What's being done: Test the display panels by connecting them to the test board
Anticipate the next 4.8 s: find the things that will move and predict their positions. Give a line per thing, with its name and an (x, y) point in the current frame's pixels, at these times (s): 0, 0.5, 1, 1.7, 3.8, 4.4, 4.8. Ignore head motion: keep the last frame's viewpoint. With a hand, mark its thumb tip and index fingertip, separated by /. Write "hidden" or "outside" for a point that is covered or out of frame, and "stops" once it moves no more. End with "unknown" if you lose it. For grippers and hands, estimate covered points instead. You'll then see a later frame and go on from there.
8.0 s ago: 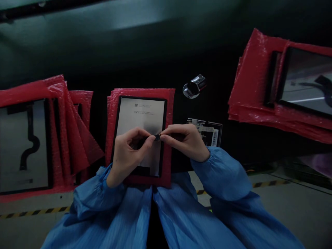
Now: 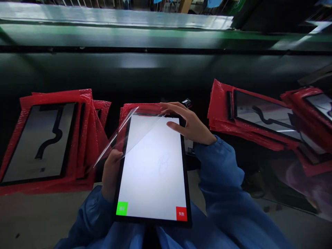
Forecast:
black-framed display panel: (154, 166) (151, 162) (149, 157) (148, 155) hidden hidden (143, 133)
test circuit board: (190, 147) (190, 147) (190, 147) (190, 147) (190, 147) (190, 147) (215, 134)
clear protective film: (132, 130) (135, 123) (135, 118) (133, 115) hidden hidden hidden
right hand: (164, 128)/(159, 102) (161, 135)/(157, 98) (156, 161)/(154, 148) (162, 184)/(152, 154) (180, 177)/(157, 148) (182, 153)/(185, 138) (181, 154)/(182, 134)

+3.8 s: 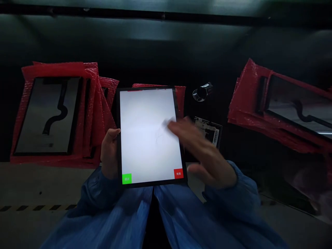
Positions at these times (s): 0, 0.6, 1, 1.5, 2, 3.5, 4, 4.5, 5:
test circuit board: (206, 133) (206, 133) (209, 134) (212, 134) stops
right hand: (199, 172)/(173, 136) (193, 144)/(199, 128) (191, 144)/(196, 123) (194, 145)/(196, 121) (195, 144)/(197, 121) (191, 138)/(193, 122) (190, 139)/(194, 121) stops

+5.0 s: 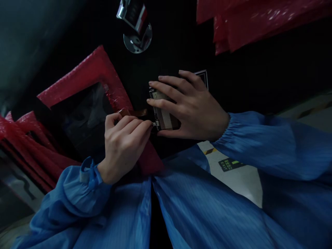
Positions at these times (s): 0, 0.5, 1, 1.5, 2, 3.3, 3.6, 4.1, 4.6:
test circuit board: (178, 104) (178, 104) (179, 103) (174, 101) (179, 96) (177, 97) (177, 99) (172, 101) (174, 99)
left hand: (150, 124)/(151, 126) (152, 125)/(153, 131) (152, 121)/(153, 126) (154, 130)/(159, 127) (164, 117)/(164, 117) (170, 119)/(164, 122) (168, 119)/(165, 121) unknown
right hand: (156, 132)/(147, 102) (158, 130)/(147, 102) (158, 130)/(147, 102) (168, 131)/(147, 108) (170, 124)/(173, 122) (169, 122)/(170, 123) (168, 123)/(169, 125) (175, 76)/(171, 76) (171, 75)/(166, 75)

